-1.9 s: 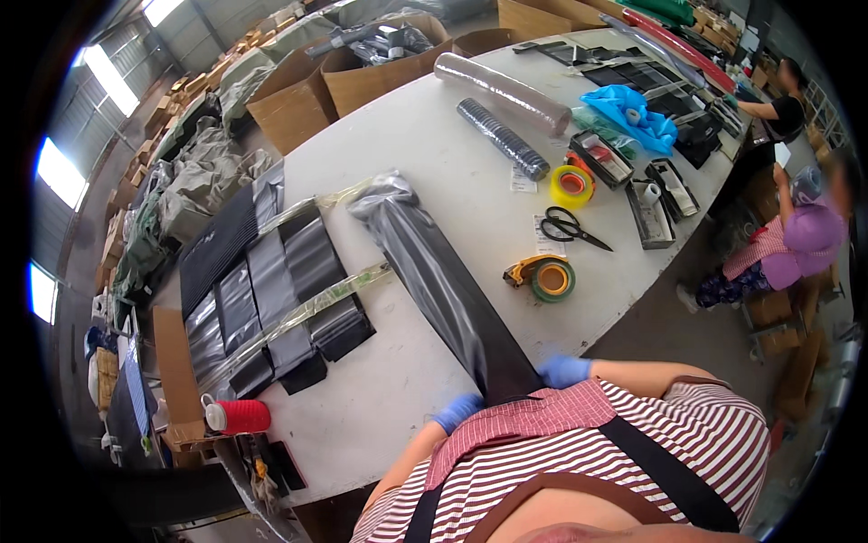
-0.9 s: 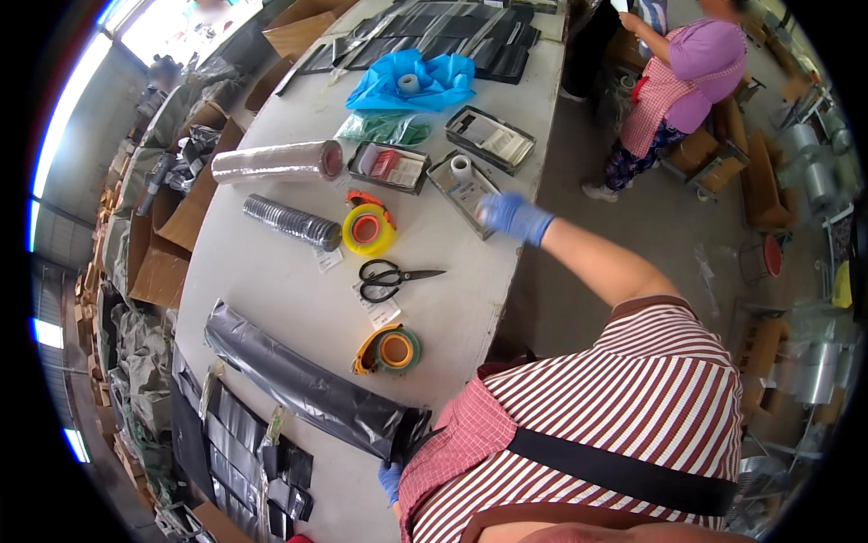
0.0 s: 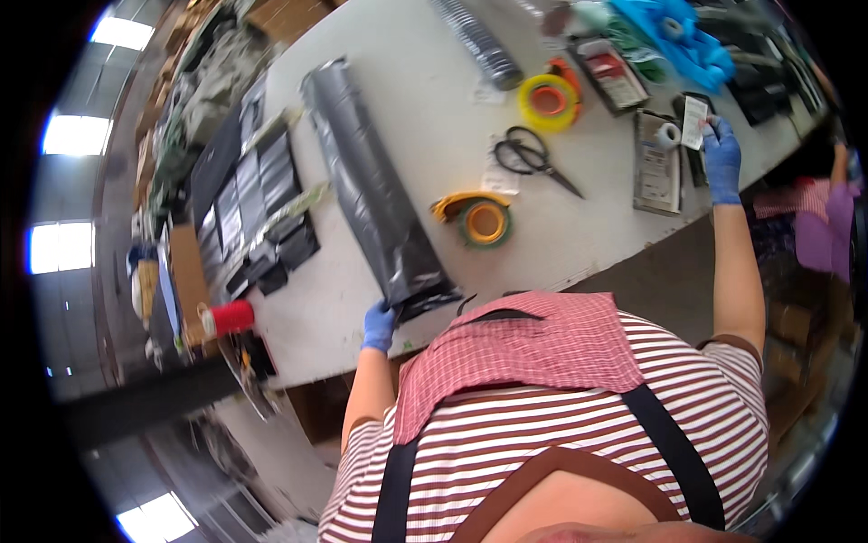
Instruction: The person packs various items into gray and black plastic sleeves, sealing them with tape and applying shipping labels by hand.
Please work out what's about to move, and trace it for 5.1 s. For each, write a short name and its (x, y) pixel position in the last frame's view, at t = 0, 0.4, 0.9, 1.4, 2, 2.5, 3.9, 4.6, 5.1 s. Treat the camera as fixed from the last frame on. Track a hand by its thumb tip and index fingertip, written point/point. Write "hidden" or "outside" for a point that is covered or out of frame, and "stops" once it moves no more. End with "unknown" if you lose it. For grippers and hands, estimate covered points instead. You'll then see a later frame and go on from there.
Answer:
gray plastic mailing sleeve: (373, 190) (377, 192) (379, 197) (366, 204) (368, 206) (368, 204) (364, 193) (374, 200) (316, 236)
small white packet: (694, 122) (439, 303) hidden hidden hidden hidden hidden hidden hidden
white shipping label: (500, 168) (500, 168) (500, 168) (500, 168) (500, 168) (500, 168) (500, 168) (500, 168) (392, 243)
left hand: (400, 302)/(397, 303) (418, 300)/(417, 298) (400, 290)/(413, 292) (402, 288)/(410, 291) (379, 271)/(386, 243) (389, 276)/(405, 259) (417, 262)/(372, 235) (413, 274)/(372, 254) (391, 286)/(378, 240)
right hand: (699, 124)/(698, 121) (452, 291)/(454, 292) (435, 273)/(441, 266) (414, 317)/(407, 308) (587, 343)/(593, 341) (464, 262)/(452, 253) (429, 285)/(428, 276) (517, 176)/(518, 173) (432, 279)/(425, 271)

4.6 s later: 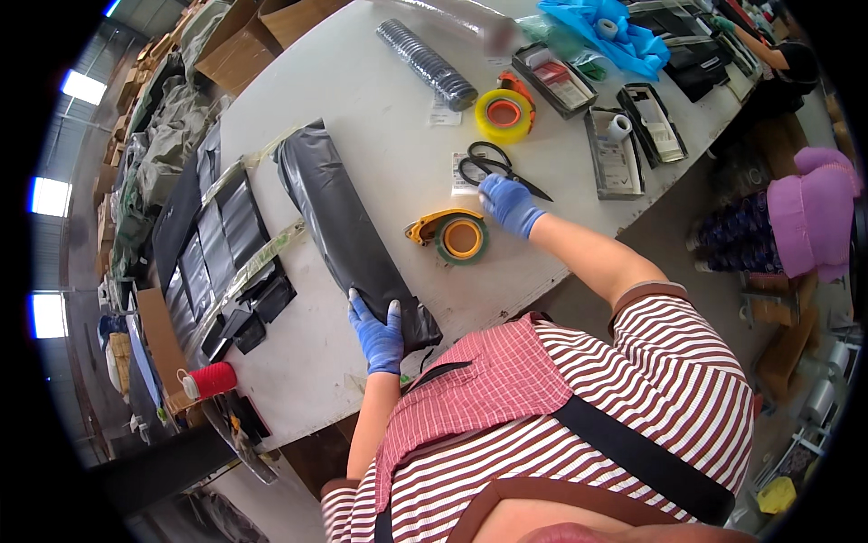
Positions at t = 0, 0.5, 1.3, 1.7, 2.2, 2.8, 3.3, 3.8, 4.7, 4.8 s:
gray plastic mailing sleeve: (346, 233) (299, 269) (299, 269) (299, 269) (299, 269) (299, 269) (299, 269) (306, 276) (267, 360) (274, 349)
white shipping label: (469, 174) (380, 266) (346, 292) (347, 291) (412, 300) (333, 211) (351, 207) (332, 234) (320, 251) (321, 249)
orange tape dispenser with green tape: (453, 235) (453, 235) (453, 235) (453, 235) (453, 235) (453, 235) (453, 235) (452, 233) (439, 319) (443, 309)
left hand: (395, 304)/(350, 289) (384, 310)/(362, 267) (375, 343)/(354, 316) (378, 344)/(354, 316) (390, 334)/(396, 321) (310, 248)/(306, 240) (356, 234)/(358, 214) (396, 288)/(395, 269) (372, 338)/(392, 345) (364, 342)/(380, 349)
right hand: (482, 191)/(483, 189) (426, 296)/(417, 289) (398, 327)/(400, 330) (400, 328)/(402, 331) (402, 327)/(401, 326) (618, 247)/(627, 248) (608, 371)/(615, 371) (463, 219)/(458, 198) (470, 327)/(452, 281) (475, 318)/(456, 274)

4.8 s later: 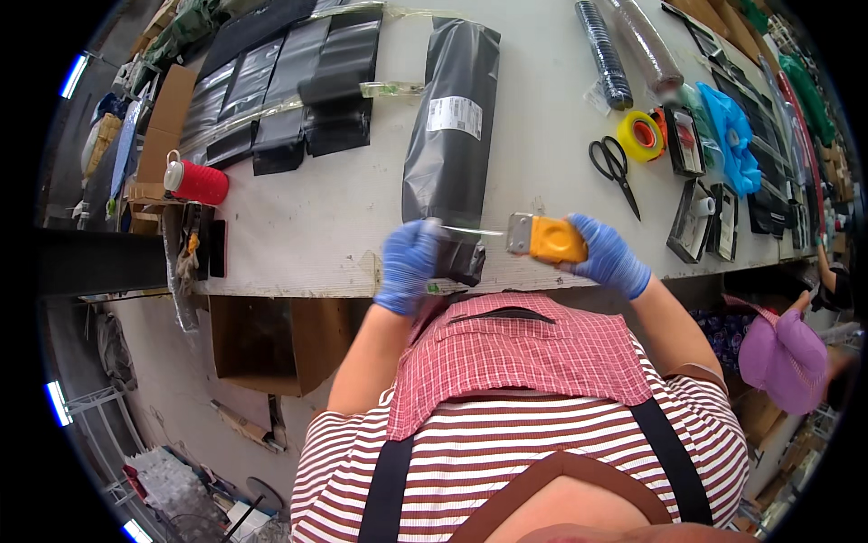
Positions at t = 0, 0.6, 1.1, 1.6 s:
gray plastic mailing sleeve: (452, 144) (409, 147) (381, 140) (381, 137)
white shipping label: (454, 115) (423, 111) hidden hidden
orange tape dispenser with green tape: (548, 239) (473, 231) (504, 243) (474, 232)
left hand: (441, 224)/(446, 243) (416, 260)/(386, 218) (378, 244)/(350, 210) (396, 247)/(351, 214)
right hand: (558, 265)/(565, 219) (494, 253)/(501, 220) (522, 260)/(526, 224) (495, 252)/(488, 211)

